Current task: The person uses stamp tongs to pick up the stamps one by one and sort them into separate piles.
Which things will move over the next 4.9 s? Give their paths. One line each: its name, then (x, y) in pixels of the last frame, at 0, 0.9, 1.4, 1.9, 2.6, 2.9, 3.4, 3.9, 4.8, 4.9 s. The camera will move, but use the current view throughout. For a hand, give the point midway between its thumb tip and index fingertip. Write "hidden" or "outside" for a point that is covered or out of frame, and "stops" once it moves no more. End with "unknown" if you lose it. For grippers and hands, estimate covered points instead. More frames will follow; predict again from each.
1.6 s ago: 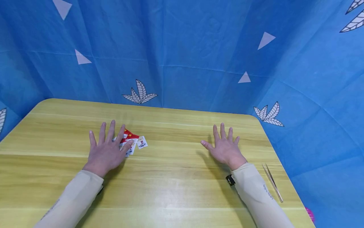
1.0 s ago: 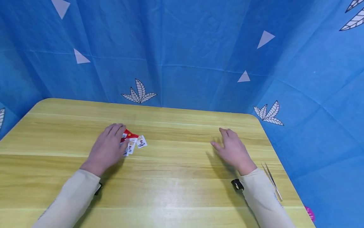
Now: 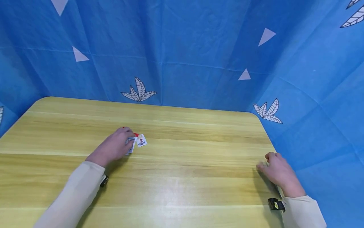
metal stamp tongs: hidden (268, 171) (256, 160) (232, 148) (204, 141) (197, 141) (178, 138) (168, 138) (153, 136) (152, 137)
right hand: (261, 161) (270, 172) (254, 160) (230, 148) (204, 141) (195, 141) (178, 138) (168, 138) (154, 138) (153, 138)

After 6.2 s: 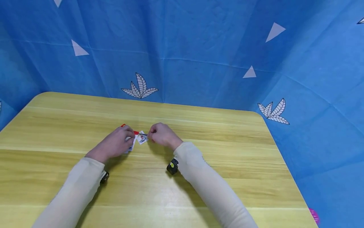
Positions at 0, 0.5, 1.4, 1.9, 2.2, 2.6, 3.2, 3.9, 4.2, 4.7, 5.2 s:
metal stamp tongs: (148, 136) (148, 135) (148, 134) (153, 133) (156, 134) (163, 132) (171, 132) (184, 130) (191, 129) (198, 127) (205, 124)
red and white stamp: (135, 133) (135, 133) (131, 133) (135, 133) (138, 132) (144, 131) (152, 131) (166, 127) (173, 125) (181, 122) (188, 119)
left hand: (137, 139) (137, 140) (131, 139) (128, 145) (127, 149) stops
right hand: (151, 136) (150, 137) (150, 135) (154, 135) (158, 134) (164, 134) (173, 134) (185, 131) (192, 130) (199, 127) (206, 124)

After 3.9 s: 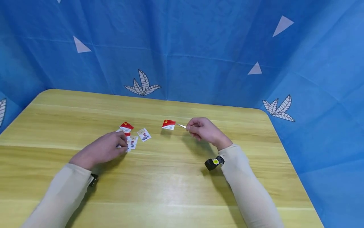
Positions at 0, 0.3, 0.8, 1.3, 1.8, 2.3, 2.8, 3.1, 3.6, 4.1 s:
metal stamp tongs: (188, 128) (195, 126) (202, 124) (209, 122) (210, 118) (214, 117) (215, 116) (215, 117) (218, 117) (218, 117)
red and white stamp: (169, 125) (176, 122) (184, 120) (192, 117) (193, 112) (197, 112) stops
right hand: (189, 129) (196, 127) (203, 125) (209, 122) (211, 119) (214, 117) (215, 117) (215, 117) stops

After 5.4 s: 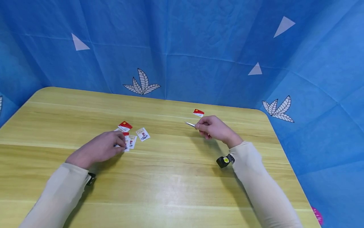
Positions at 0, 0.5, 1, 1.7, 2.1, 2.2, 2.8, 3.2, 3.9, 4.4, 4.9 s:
metal stamp tongs: (197, 127) (186, 132) (176, 136) (158, 141) (154, 143) (151, 143) (145, 145) (145, 145) (142, 146) stops
right hand: (197, 128) (186, 133) (178, 138) (160, 143) (156, 144) (155, 145) (149, 146) (147, 146) (145, 147) stops

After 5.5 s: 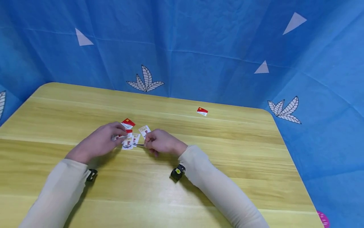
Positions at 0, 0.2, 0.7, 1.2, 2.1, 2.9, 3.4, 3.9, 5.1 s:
metal stamp tongs: (145, 146) (145, 145) (147, 145) (151, 146) (164, 144) (179, 140) (190, 139) (200, 137) (220, 134)
white cartoon stamp: (127, 142) (128, 142) (129, 143) (133, 143) (147, 141) (161, 135) (173, 133) (182, 130) (203, 124)
right hand: (148, 146) (148, 147) (149, 147) (154, 147) (168, 145) (181, 142) (192, 140) (200, 138) (221, 134)

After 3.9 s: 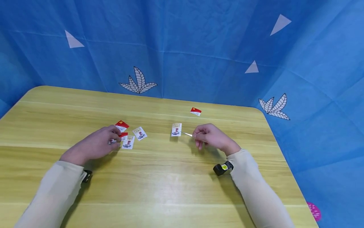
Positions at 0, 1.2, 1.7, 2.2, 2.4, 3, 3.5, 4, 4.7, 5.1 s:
metal stamp tongs: (194, 136) (214, 133) (223, 132) (229, 133) (231, 133) (238, 133) (242, 133) (248, 135) (257, 139) (259, 139)
white cartoon stamp: (176, 130) (197, 124) (206, 123) (212, 123) (215, 122) (222, 122) (226, 123) (232, 125) (242, 128) (243, 129)
right hand: (195, 137) (214, 133) (223, 133) (229, 133) (231, 134) (237, 134) (241, 134) (247, 136) (256, 139) (258, 140)

